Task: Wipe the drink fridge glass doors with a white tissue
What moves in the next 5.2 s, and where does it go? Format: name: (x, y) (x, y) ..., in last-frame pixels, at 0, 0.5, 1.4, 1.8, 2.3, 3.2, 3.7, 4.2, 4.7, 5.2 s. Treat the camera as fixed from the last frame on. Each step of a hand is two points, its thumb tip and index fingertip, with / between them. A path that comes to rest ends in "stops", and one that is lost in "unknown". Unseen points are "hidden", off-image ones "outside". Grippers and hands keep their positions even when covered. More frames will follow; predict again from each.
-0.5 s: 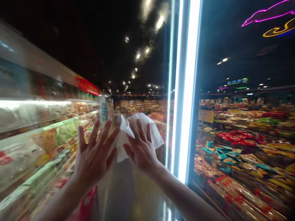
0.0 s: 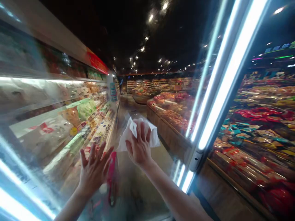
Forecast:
white tissue: (139, 133) (104, 162) (135, 171) (170, 160) (179, 175) (154, 186) (134, 200) (126, 188) (115, 187) (102, 187)
left hand: (111, 162)/(112, 149) (71, 192)/(70, 181) (90, 200)/(88, 189) (136, 189)/(138, 179) (145, 192)/(148, 185) (141, 197)/(142, 193) (115, 201)/(115, 203) (103, 205)/(100, 208) (99, 205)/(95, 209) (92, 211)/(88, 215)
right hand: (128, 147)/(126, 139) (95, 179)/(90, 174) (134, 175)/(129, 171) (162, 170)/(160, 160) (169, 179)/(176, 174) (149, 192)/(146, 186) (133, 200)/(128, 197) (126, 192)/(121, 186) (113, 197)/(108, 190) (99, 198)/(91, 193)

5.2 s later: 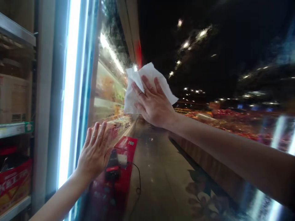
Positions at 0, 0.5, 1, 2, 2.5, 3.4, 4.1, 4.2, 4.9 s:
white tissue: (147, 90) (148, 122) (159, 184) (227, 189) (266, 197) (173, 209) (137, 186) (125, 204) (153, 202)
left hand: (111, 147)/(112, 131) (104, 159)/(101, 143) (127, 180)/(132, 166) (180, 201)/(194, 188) (196, 203)/(211, 190) (141, 194)/(150, 180) (100, 199)/(106, 184) (97, 200)/(104, 185) (121, 191)/(129, 177)
right hand: (132, 117)/(127, 101) (137, 143)/(128, 130) (150, 185)/(145, 177) (208, 196)/(205, 183) (235, 207)/(254, 195) (172, 208)/(162, 196) (132, 202)/(124, 194) (125, 207)/(115, 199) (151, 201)/(145, 194)

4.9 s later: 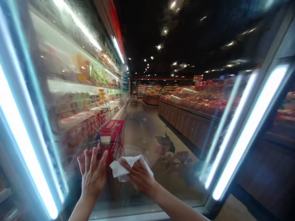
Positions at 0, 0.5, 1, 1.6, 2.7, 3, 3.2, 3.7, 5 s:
white tissue: (130, 168) (173, 155) (212, 145) (218, 150) (217, 161) (216, 157) (214, 161) (185, 157) (68, 122)
left hand: (103, 165)/(105, 153) (148, 158)/(156, 146) (176, 160)/(190, 149) (178, 161)/(190, 149) (178, 161)/(189, 150) (176, 162)/(188, 150) (176, 162)/(187, 150) (153, 159)/(163, 148) (84, 155)/(76, 143)
right hand: (128, 167)/(123, 164) (166, 161)/(162, 156) (196, 158)/(207, 147) (203, 161)/(215, 149) (205, 165)/(214, 153) (206, 164)/(216, 151) (203, 163)/(214, 151) (177, 159)/(172, 157) (64, 122)/(50, 115)

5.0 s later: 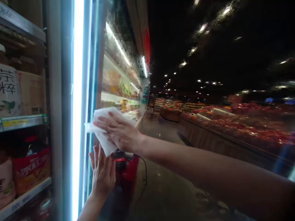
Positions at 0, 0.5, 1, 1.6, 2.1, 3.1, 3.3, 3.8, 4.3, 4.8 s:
white tissue: (108, 128) (180, 126) (238, 213) outside outside outside outside (194, 199) (174, 206) (175, 205)
left hand: (111, 162)/(110, 149) (122, 162)/(121, 148) (171, 184)/(188, 175) (205, 218)/(231, 215) outside/(196, 217) (111, 219)/(120, 211) (114, 219)/(121, 210) (142, 209)/(150, 198) (154, 204)/(161, 194) (150, 207)/(160, 197)
right hand: (105, 128)/(96, 119) (158, 144)/(153, 132) (224, 204)/(232, 190) outside outside outside outside (177, 204)/(172, 192) (173, 208)/(166, 196) (170, 209)/(164, 200)

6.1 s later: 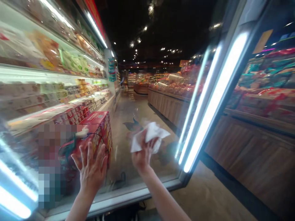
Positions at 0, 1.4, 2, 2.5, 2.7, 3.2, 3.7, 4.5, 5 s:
white tissue: (149, 137) (159, 128) (139, 134) (144, 134) (141, 127) (108, 132) (54, 143) (36, 154) (84, 152)
left hand: (106, 158)/(103, 147) (114, 145)/(113, 132) (114, 146)/(114, 133) (98, 147)/(94, 134) (84, 150)/(78, 137) (73, 156)/(62, 144) (52, 164)/(35, 155) (54, 172)/(30, 165) (66, 166)/(48, 158)
right hand: (134, 143)/(134, 132) (143, 136)/(142, 124) (131, 141)/(128, 136) (133, 137)/(131, 130) (124, 134)/(126, 122) (98, 143)/(96, 131) (50, 142)/(42, 133) (33, 156)/(24, 149) (79, 157)/(79, 154)

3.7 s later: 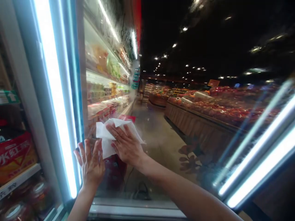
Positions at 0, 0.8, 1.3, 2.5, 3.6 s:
white tissue: (117, 136) (100, 141) (131, 151) (158, 177) (169, 171)
left hand: (102, 154)/(97, 142) (99, 161)/(90, 150) (110, 159)/(104, 148) (136, 173)/(141, 163) (130, 177)/(136, 166)
right hand: (115, 134)/(109, 124) (99, 142)/(92, 134) (129, 154)/(126, 151) (156, 185)/(151, 176) (158, 181)/(155, 171)

